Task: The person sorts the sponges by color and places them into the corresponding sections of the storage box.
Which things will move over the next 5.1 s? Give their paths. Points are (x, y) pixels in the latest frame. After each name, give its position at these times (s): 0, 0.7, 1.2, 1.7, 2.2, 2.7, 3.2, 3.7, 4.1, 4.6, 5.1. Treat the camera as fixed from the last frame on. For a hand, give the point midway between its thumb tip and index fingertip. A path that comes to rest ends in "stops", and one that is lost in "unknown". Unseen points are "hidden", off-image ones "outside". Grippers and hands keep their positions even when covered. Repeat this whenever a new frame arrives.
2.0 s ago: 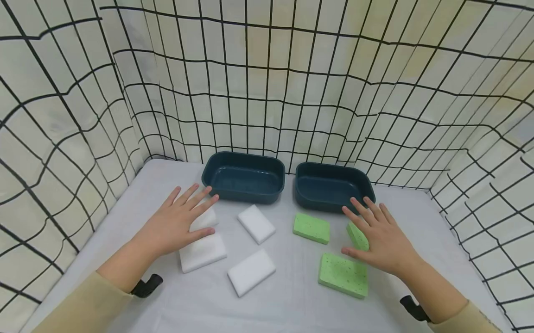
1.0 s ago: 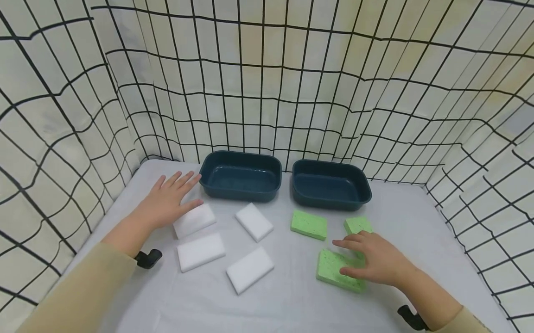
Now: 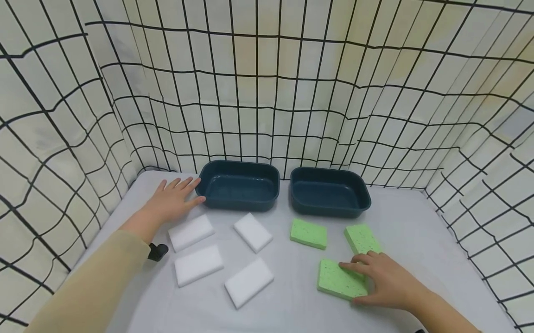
green sponge: (341, 280) (343, 281) (342, 279) (343, 263) (330, 239) (297, 210) (259, 187) (239, 178) (232, 184) stops
right hand: (333, 282) (338, 286) (340, 281) (340, 267) (329, 245) (296, 214) (257, 189) (237, 179) (227, 184) (225, 186) (225, 182)

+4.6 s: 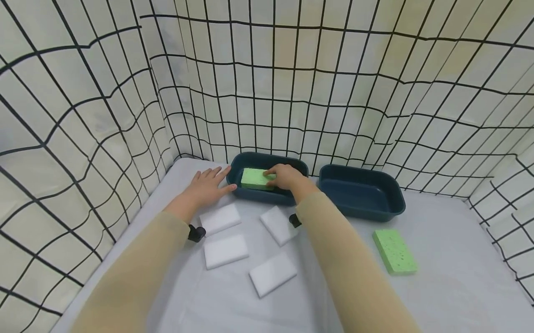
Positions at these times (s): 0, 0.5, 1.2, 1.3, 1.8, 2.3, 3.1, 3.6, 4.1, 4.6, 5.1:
green sponge: (338, 233) (338, 233) (338, 233) (338, 233) (338, 233) (338, 233) (336, 232) (336, 229) (340, 224) (329, 206) (302, 185)
right hand: (254, 178) (255, 174) (282, 177) (291, 180) (338, 209) (342, 224) (332, 237) (333, 236) (337, 229) (328, 212) (301, 190)

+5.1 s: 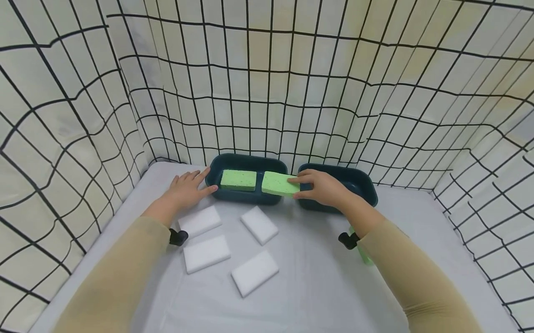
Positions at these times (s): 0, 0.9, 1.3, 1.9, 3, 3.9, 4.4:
green sponge: (280, 184) (261, 183) (262, 184) stops
green sponge: (365, 256) (365, 256) (365, 256) (365, 256) (365, 256) (365, 256) (372, 242)
right hand: (280, 189) (258, 185) (260, 187) (263, 181) (316, 209) (356, 241) (356, 246)

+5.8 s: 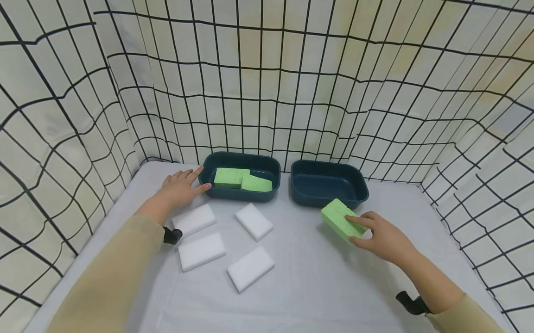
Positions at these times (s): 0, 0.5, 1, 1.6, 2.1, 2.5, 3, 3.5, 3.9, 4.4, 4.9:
green sponge: (344, 220) (294, 186) (262, 176) stops
right hand: (336, 227) (290, 193) (258, 182) (252, 175) (255, 175) (256, 175) (268, 171) (309, 173) (348, 181) (354, 187) (347, 187)

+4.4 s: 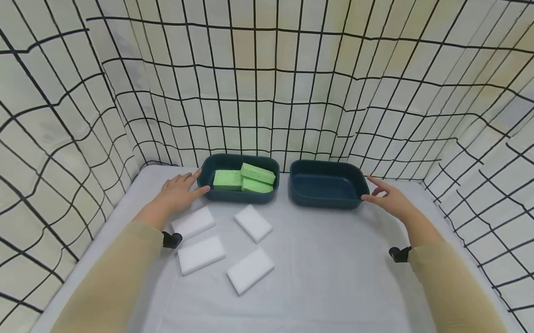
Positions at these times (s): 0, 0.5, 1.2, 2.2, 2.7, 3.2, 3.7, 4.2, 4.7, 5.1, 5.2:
white sponge: (250, 271) (250, 271) (250, 271) (250, 271) (250, 271) (250, 271) (251, 269) (255, 269) (254, 270) (255, 254) (255, 245)

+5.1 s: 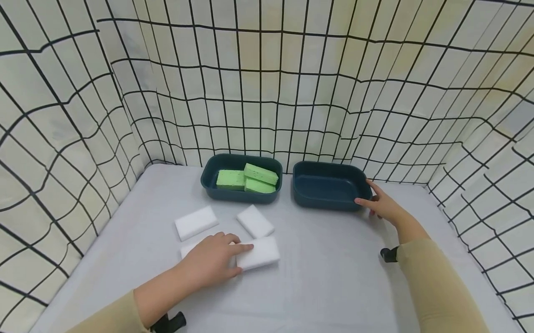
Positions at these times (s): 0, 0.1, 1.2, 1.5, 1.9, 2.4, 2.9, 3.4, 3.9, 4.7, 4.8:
white sponge: (257, 253) (257, 244) (297, 190) (308, 181) (321, 188) stops
left hand: (236, 257) (237, 248) (277, 192) (290, 182) (303, 186) (307, 187) (308, 184) (306, 181) (285, 191) (241, 211) (241, 214)

